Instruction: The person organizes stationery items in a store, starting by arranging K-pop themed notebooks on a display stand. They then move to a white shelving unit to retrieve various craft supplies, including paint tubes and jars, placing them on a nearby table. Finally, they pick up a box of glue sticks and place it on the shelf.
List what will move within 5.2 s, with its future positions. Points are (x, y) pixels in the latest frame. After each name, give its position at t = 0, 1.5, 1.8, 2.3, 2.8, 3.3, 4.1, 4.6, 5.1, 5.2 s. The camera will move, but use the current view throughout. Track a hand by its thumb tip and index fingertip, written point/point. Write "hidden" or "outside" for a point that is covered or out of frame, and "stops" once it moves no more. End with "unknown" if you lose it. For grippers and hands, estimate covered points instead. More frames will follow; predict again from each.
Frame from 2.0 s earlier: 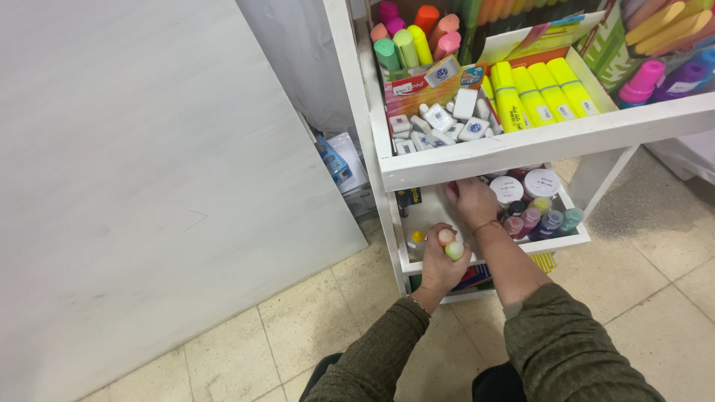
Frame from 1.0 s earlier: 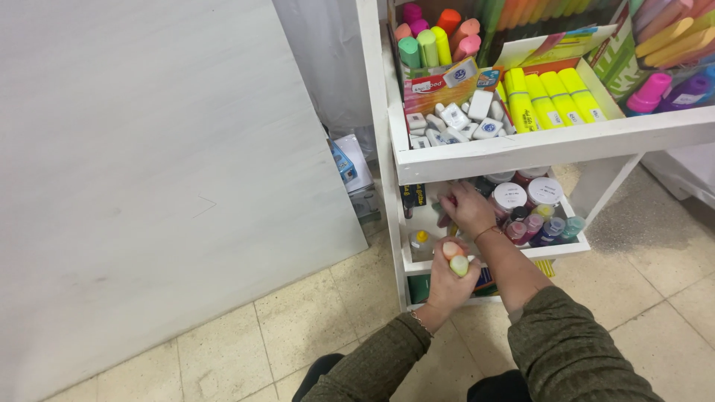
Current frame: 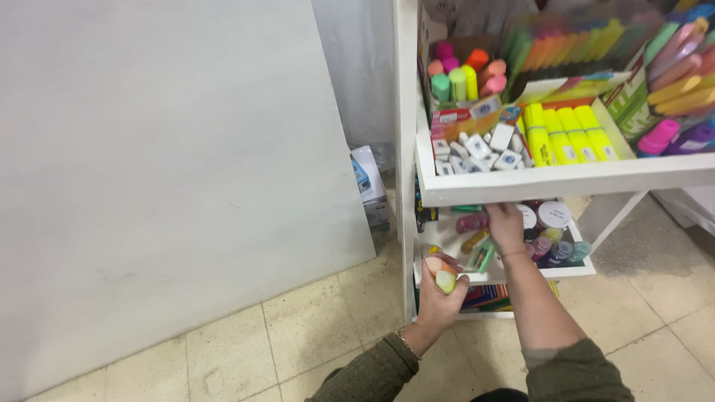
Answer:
yellow and orange paint bottles: (442, 276) outside outside outside outside outside stops
bunch of green, magenta and gold tubes: (475, 234) outside outside outside outside stops
right hand: (486, 198)/(489, 200) outside outside outside outside outside outside (577, 294)/(583, 271) (552, 244)/(552, 227) (547, 247)/(546, 234)

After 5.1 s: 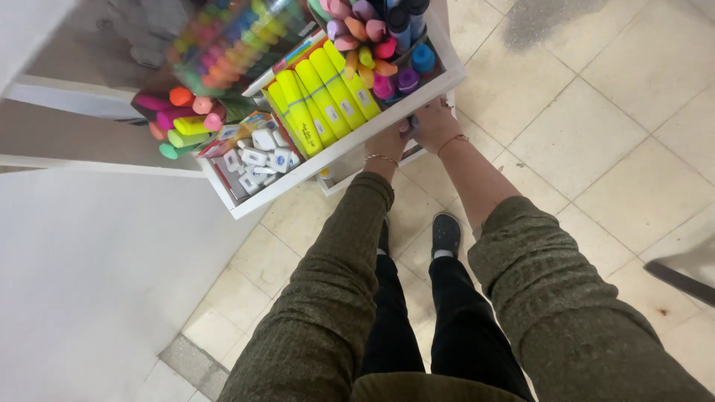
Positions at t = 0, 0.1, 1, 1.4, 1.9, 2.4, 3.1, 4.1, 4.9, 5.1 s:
bunch of pink glitter tubes: (393, 138) (392, 139) (391, 148) (367, 233) outside outside outside outside stops
bunch of yellow, blue and teal tubes: hidden hidden hidden (424, 235) outside outside hidden outside stops
left hand: (408, 131)/(403, 121) (410, 127)/(402, 125) (397, 157)/(390, 137) (368, 255)/(356, 234) outside outside outside outside (348, 352)/(359, 322) (401, 324)/(409, 304)
right hand: (417, 128)/(414, 107) (415, 132)/(412, 115) (420, 147)/(406, 123) (432, 257)/(429, 223) outside outside outside outside outside/(366, 389) (422, 376)/(423, 353)

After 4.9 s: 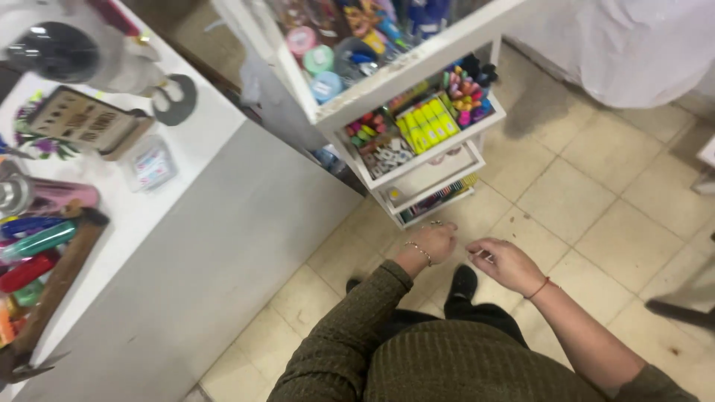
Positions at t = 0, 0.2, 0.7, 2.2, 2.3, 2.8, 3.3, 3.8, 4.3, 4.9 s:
light pink paint jar with white lid: (454, 151) (454, 151) hidden (485, 201) (493, 212) (503, 231) (389, 223) (207, 137) (169, 176) (62, 175)
dark pink paint jar with white lid: (437, 160) (437, 160) hidden (447, 151) (453, 163) (436, 241) (325, 210) (171, 186) (132, 214) (108, 202)
left hand: (452, 239)/(455, 228) (478, 239)/(479, 233) (457, 203)/(455, 194) (461, 148)/(445, 148) (466, 166)/(444, 157) (427, 233)/(422, 213) (287, 198)/(314, 184) (158, 199)/(145, 165) (73, 223)/(117, 196) (119, 195)/(13, 200)
right hand: (472, 259)/(470, 251) (501, 250)/(498, 242) (471, 205)/(469, 200) (478, 208)/(489, 187) (487, 221)/(496, 198) (492, 251)/(494, 206) (386, 258)/(376, 196) (191, 172)/(187, 112) (151, 217)/(143, 157) (37, 215)/(6, 145)

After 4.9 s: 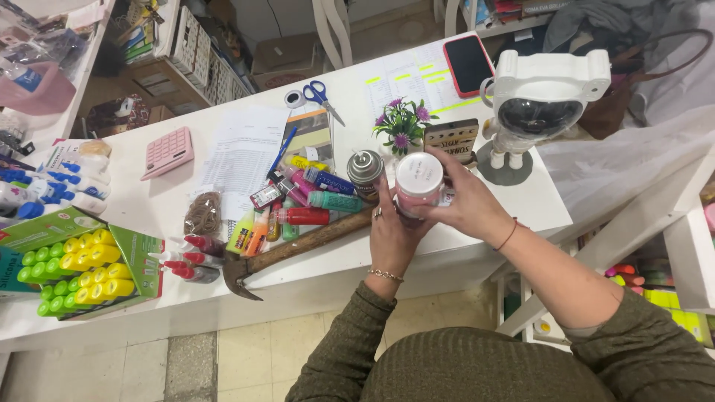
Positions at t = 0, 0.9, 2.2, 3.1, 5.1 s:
dark pink paint jar with white lid: (409, 212) (416, 196) stops
left hand: (437, 220)/(381, 180) (585, 372)/(586, 336) outside/(477, 389) outside (620, 303)/(610, 283)
right hand: (413, 214)/(426, 149) outside/(566, 393) outside outside (616, 338)/(632, 315)

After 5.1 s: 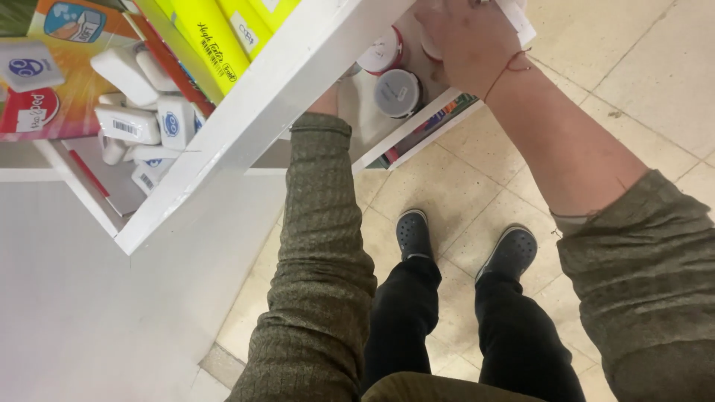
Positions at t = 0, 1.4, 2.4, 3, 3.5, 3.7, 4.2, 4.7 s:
red paint jar with white lid: hidden hidden (378, 140) (341, 341) outside outside outside outside
yellow paint jar: hidden hidden (436, 134) (425, 300) outside outside hidden hidden
black paint jar with grey lid: (398, 93) (394, 105) (395, 240) outside hidden hidden hidden outside
dark red paint jar with white lid: (380, 50) (478, 123) hidden hidden hidden hidden hidden outside
left hand: (390, 11)/outside (356, 87)/(356, 69) (351, 162)/(386, 142) (297, 375)/(351, 324) outside outside outside outside
right hand: (436, 78)/(422, 12) (403, 126)/(411, 72) (419, 262)/(422, 214) outside unknown

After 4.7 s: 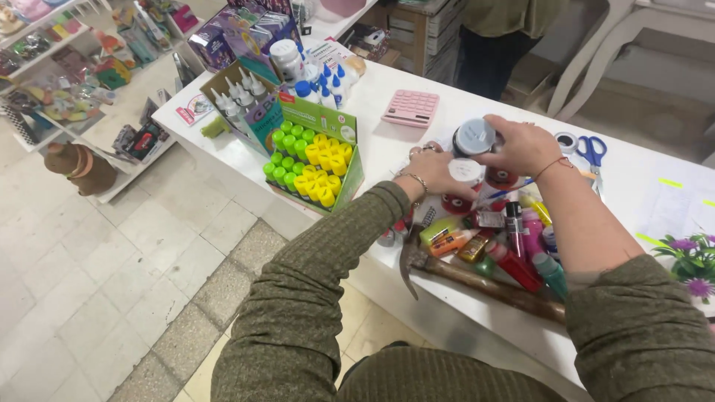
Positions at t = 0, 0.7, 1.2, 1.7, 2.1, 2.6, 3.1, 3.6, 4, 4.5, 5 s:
yellow paint jar: hidden (439, 182) (431, 178) (423, 174) (423, 174) hidden hidden hidden hidden hidden hidden
black paint jar with grey lid: (474, 138) (465, 152) (465, 152) (465, 152) hidden hidden hidden hidden hidden hidden hidden
left hand: (472, 200)/(447, 164) (429, 200)/(442, 168) (455, 204)/(462, 177) outside outside outside outside outside outside outside outside
right hand: (474, 156)/(489, 121) (500, 187)/(497, 142) (506, 200)/(519, 167) outside outside outside outside outside outside outside outside

